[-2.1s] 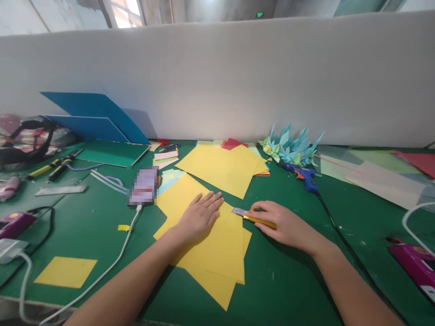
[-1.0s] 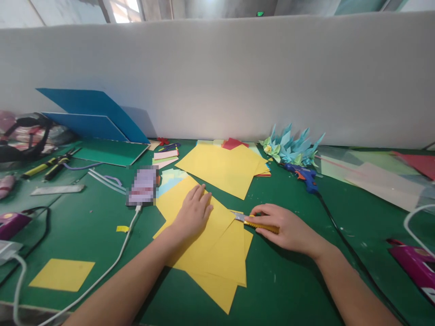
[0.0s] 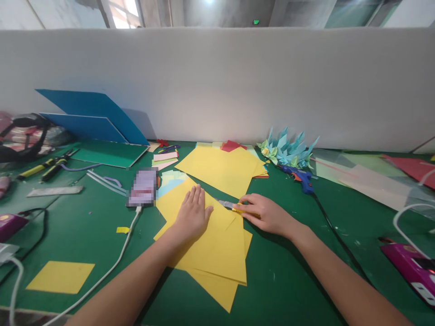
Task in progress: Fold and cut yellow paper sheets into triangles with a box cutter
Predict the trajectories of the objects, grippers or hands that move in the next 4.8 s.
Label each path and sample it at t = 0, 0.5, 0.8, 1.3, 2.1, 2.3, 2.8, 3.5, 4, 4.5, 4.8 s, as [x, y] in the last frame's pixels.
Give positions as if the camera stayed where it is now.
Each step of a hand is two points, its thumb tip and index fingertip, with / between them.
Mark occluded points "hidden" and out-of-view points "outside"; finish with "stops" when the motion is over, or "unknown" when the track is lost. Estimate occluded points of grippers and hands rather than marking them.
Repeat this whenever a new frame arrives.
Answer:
yellow box cutter: [239, 209] [236, 206] [246, 220] [233, 207] [230, 196] [258, 191] [277, 196] stops
yellow paper sheet with creases: [205, 219] [206, 224] [208, 236] [208, 236] [209, 236] [209, 235] [208, 234] [209, 235] [208, 231] [208, 217] [207, 208]
loose pile of yellow paper sheets: [215, 261] [216, 268] [220, 282] [220, 279] [220, 279] [220, 279] [220, 279] [220, 279] [220, 279] [212, 252] [212, 243]
flat yellow paper sheet: [219, 169] [219, 169] [219, 169] [219, 169] [219, 169] [219, 169] [219, 168] [218, 153] [225, 159] stops
left hand: [212, 206]/[203, 191] [213, 208]/[208, 195] [212, 210]/[211, 197] [212, 210]/[206, 193] [211, 209]/[204, 193] [210, 209]/[202, 191] [210, 209]/[202, 185] [208, 209]/[204, 198] [205, 207]/[200, 193] stops
right hand: [243, 212]/[232, 210] [240, 210]/[228, 207] [253, 224]/[238, 221] [238, 211]/[226, 207] [235, 201]/[225, 195] [259, 195]/[250, 187] [232, 205]/[226, 194] [229, 178]/[229, 170] [226, 216]/[224, 189] [235, 252]/[227, 216] [240, 220]/[238, 190]

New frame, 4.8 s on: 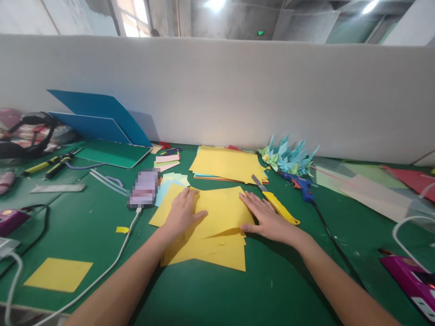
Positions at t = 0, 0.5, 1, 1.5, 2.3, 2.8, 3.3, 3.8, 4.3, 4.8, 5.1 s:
yellow paper sheet with creases: [207, 212] [222, 220] [224, 222] [230, 225] [231, 220] [235, 228] [231, 231] [231, 239] [235, 237] stops
loose pile of yellow paper sheets: [211, 247] [211, 245] [213, 250] [214, 263] [215, 269] stops
left hand: [204, 211]/[200, 193] [215, 219]/[205, 191] [216, 222]/[207, 196] [221, 220]/[213, 198] [219, 215]/[217, 213] [229, 202]/[229, 203] [229, 206]/[225, 206] [232, 211]/[227, 210] [232, 219]/[231, 211] [228, 217]/[230, 217] [228, 217]/[231, 217]
right hand: [239, 226]/[238, 195] [243, 213]/[238, 197] [248, 212]/[237, 195] [251, 205]/[246, 186] [255, 199]/[267, 184] [248, 206]/[243, 204] [240, 213]/[230, 207] [234, 221]/[227, 219] [232, 217]/[227, 211] stops

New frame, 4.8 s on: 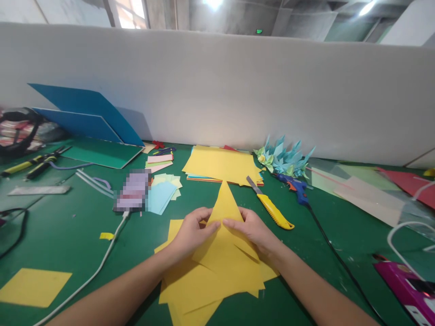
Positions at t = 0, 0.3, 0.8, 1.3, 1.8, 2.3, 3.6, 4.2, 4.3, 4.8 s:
yellow paper sheet with creases: [226, 244] [226, 244] [226, 247] [233, 262] [233, 265] [232, 266] [221, 252] stops
left hand: [219, 222]/[222, 221] [220, 222]/[223, 221] [221, 219]/[220, 227] [223, 235]/[225, 227] [222, 237]/[232, 232] [221, 243]/[235, 232] [209, 225]/[210, 216] [204, 233]/[201, 224] [202, 232]/[201, 227] [204, 224]/[214, 223]
right hand: [224, 220]/[221, 214] [223, 221]/[221, 214] [224, 220]/[221, 214] [232, 206]/[233, 212] [231, 208]/[231, 212] [234, 204]/[236, 211] [224, 223]/[210, 219] [223, 226]/[208, 223] [222, 226]/[208, 223] [222, 224]/[209, 219]

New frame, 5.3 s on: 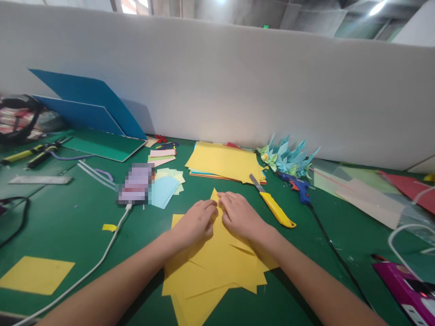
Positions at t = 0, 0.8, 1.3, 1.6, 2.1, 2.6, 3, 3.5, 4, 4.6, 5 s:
yellow paper sheet with creases: [222, 246] [221, 246] [219, 236] [219, 239] [220, 236] [218, 234] [219, 234] [213, 232] [216, 226] [233, 190] [235, 185]
left hand: [206, 219]/[215, 220] [206, 220]/[216, 219] [207, 211]/[214, 211] [208, 211]/[215, 210] [214, 210]/[217, 207] [213, 211]/[223, 206] [213, 207]/[218, 210] [201, 197]/[203, 205] [197, 194]/[200, 202] [200, 190]/[201, 193] [212, 197]/[208, 194]
right hand: [227, 210]/[217, 203] [224, 205]/[215, 196] [223, 202]/[213, 196] [226, 206]/[217, 201] [236, 215]/[222, 211] [235, 217]/[220, 210] [239, 219]/[227, 218] [240, 219]/[226, 220] [250, 218]/[241, 223] [249, 202]/[259, 181] [243, 202]/[252, 189]

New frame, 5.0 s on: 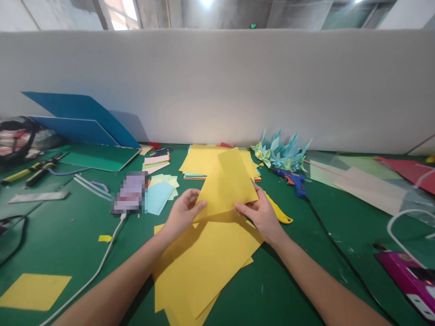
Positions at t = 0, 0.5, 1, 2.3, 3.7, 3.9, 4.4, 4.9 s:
yellow paper sheet with creases: [227, 187] [246, 192] [215, 233] [211, 225] [217, 217] stops
left hand: [205, 200]/[201, 198] [209, 218]/[215, 214] [205, 212]/[208, 214] [211, 224]/[214, 229] stops
right hand: [235, 203]/[245, 188] [254, 200]/[263, 192] [238, 217]/[227, 222] [225, 225]/[239, 235] [231, 221]/[226, 210] [233, 221]/[226, 207] [233, 223]/[231, 228] [223, 238]/[215, 237]

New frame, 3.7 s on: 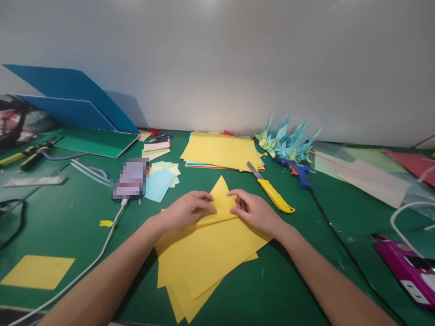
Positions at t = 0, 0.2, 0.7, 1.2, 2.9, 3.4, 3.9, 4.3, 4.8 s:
right hand: [232, 209]/[227, 199] [234, 209]/[227, 195] [234, 211]/[232, 216] [224, 225]/[216, 224] [211, 238]/[203, 230] [201, 244]/[191, 234] [211, 234]/[205, 229] [208, 238]/[199, 231] [241, 220]/[239, 228]

